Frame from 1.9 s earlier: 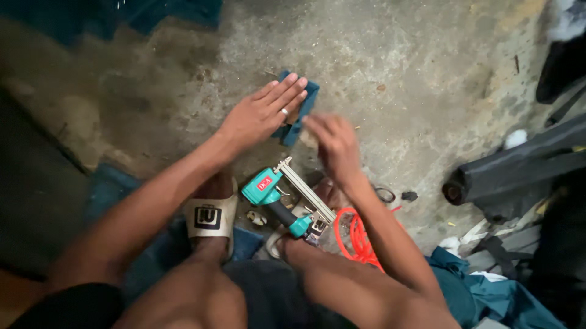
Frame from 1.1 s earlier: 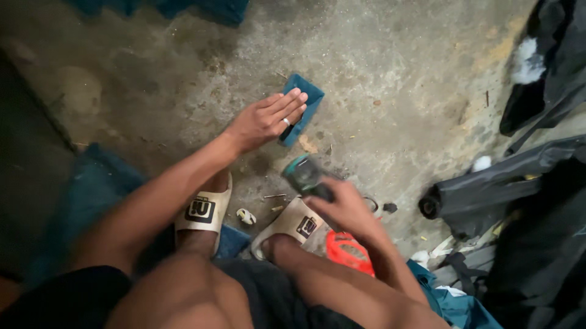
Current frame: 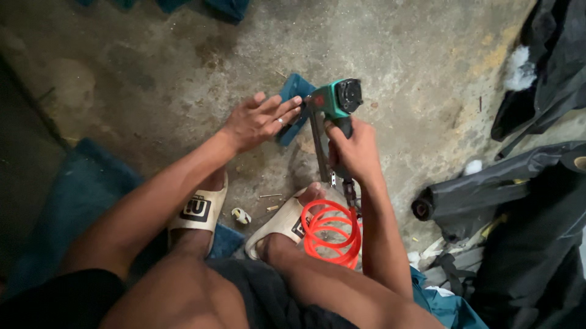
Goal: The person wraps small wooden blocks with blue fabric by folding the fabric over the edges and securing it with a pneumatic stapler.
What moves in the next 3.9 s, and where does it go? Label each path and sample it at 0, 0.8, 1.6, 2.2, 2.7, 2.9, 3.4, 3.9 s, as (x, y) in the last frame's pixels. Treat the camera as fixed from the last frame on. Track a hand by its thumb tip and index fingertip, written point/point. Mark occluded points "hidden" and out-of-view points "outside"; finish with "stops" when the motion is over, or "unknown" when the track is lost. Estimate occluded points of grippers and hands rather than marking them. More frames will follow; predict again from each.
blue fabric-wrapped block: (293, 107) (289, 103) (297, 110) (318, 119) stops
teal pneumatic stapler with orange hose: (333, 122) (322, 112) (268, 194) (381, 147) (524, 151) (456, 159) (413, 160) (401, 149)
left hand: (278, 117)/(296, 106) (279, 123)/(284, 117) (296, 111)/(311, 70) (340, 177)/(340, 132) (367, 196)/(362, 185) (358, 208)/(358, 194) (339, 193)/(342, 167) (318, 166)/(333, 141)
right hand: (329, 124)/(333, 134) (319, 120)/(324, 127) (271, 220)/(279, 175) (362, 174)/(358, 165) (518, 180)/(489, 168) (502, 199)/(477, 185) (500, 312)/(488, 296) outside/(496, 319)

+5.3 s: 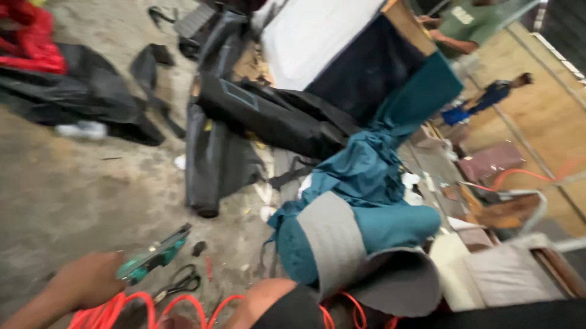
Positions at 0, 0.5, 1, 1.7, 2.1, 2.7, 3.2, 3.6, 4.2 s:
teal pneumatic stapler with orange hose: (154, 256) (120, 251) (139, 297) outside outside outside outside outside outside
left hand: (122, 285)/(113, 273) (125, 279)/(119, 261) outside outside outside outside outside outside outside
right hand: (447, 233)/(445, 221) (515, 310)/(521, 297) (215, 251)/(205, 249) (16, 315)/outside outside outside outside outside outside

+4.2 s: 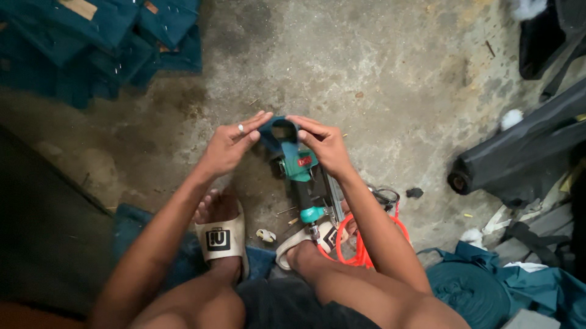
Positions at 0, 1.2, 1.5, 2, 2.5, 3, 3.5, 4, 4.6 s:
blue fabric-wrapped block: (279, 133) (285, 114) (290, 114) (290, 105) (290, 106) (289, 107) (279, 106) (281, 105) (272, 100)
teal pneumatic stapler with orange hose: (305, 186) (305, 186) (305, 186) (298, 182) (307, 121) (305, 121) (285, 110) (297, 119) (309, 181)
left hand: (259, 134)/(268, 115) (274, 136)/(289, 84) (275, 139)/(287, 93) (267, 128)/(276, 103) (265, 131)/(275, 109) (265, 132)/(274, 109) (263, 132)/(270, 116) (260, 132)/(269, 116) (254, 123)/(266, 103)
right hand: (298, 133)/(291, 119) (297, 98)/(294, 97) (304, 121)/(291, 105) (288, 211)/(310, 166) (308, 125)/(311, 138) (306, 123)/(309, 134) (289, 116)/(293, 127) (302, 123)/(304, 133) (315, 191)/(317, 167)

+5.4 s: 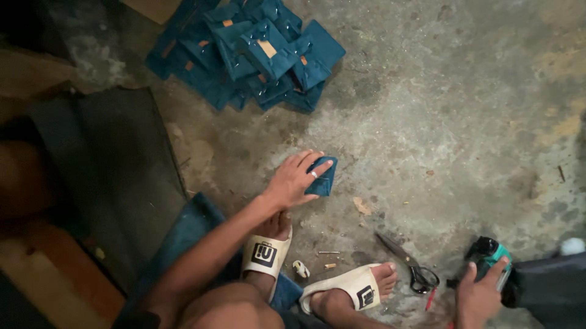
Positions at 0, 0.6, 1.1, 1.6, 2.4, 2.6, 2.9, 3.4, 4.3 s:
teal pneumatic stapler with orange hose: (487, 265) (496, 261) (499, 284) stops
blue fabric-wrapped block: (267, 49) (283, 51) (271, 53) (330, 190) (332, 194) (332, 194) hidden hidden hidden
blue fabric-wrapped block: (317, 54) (317, 54) (317, 54) (317, 54) (317, 54) (323, 68) (340, 197) (334, 201) (334, 201)
bunch of blue fabric-wrapped blocks: hidden hidden (302, 89) (302, 89) (302, 89) (302, 89) (302, 89) (302, 89) (289, 93)
left hand: (314, 197)/(330, 161) (288, 79)/(282, 21) (270, 86)/(284, 30) (326, 212)/(349, 185) (333, 157)/(336, 115) (328, 98)/(330, 43) (330, 201)/(376, 173) (316, 207)/(356, 166) (325, 117)/(323, 76)
right hand: (469, 265)/(504, 262) (478, 255)/(512, 257) (467, 245)/(492, 234) (355, 215)/(363, 193) (335, 224)/(348, 205) (348, 220)/(358, 199) (353, 222)/(359, 201) (342, 223)/(350, 204) (344, 224)/(351, 207)

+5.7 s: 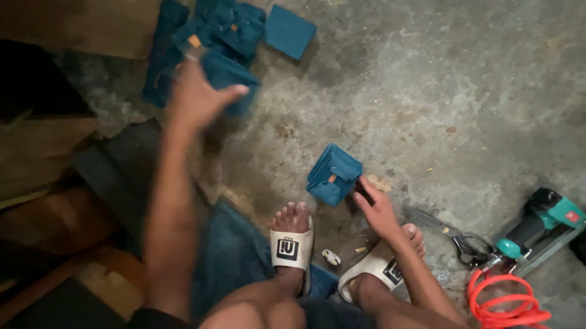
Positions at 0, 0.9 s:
bunch of blue fabric-wrapped blocks: (227, 82) (256, 123)
left hand: (243, 92)/(203, 52) (269, 145)/(251, 107)

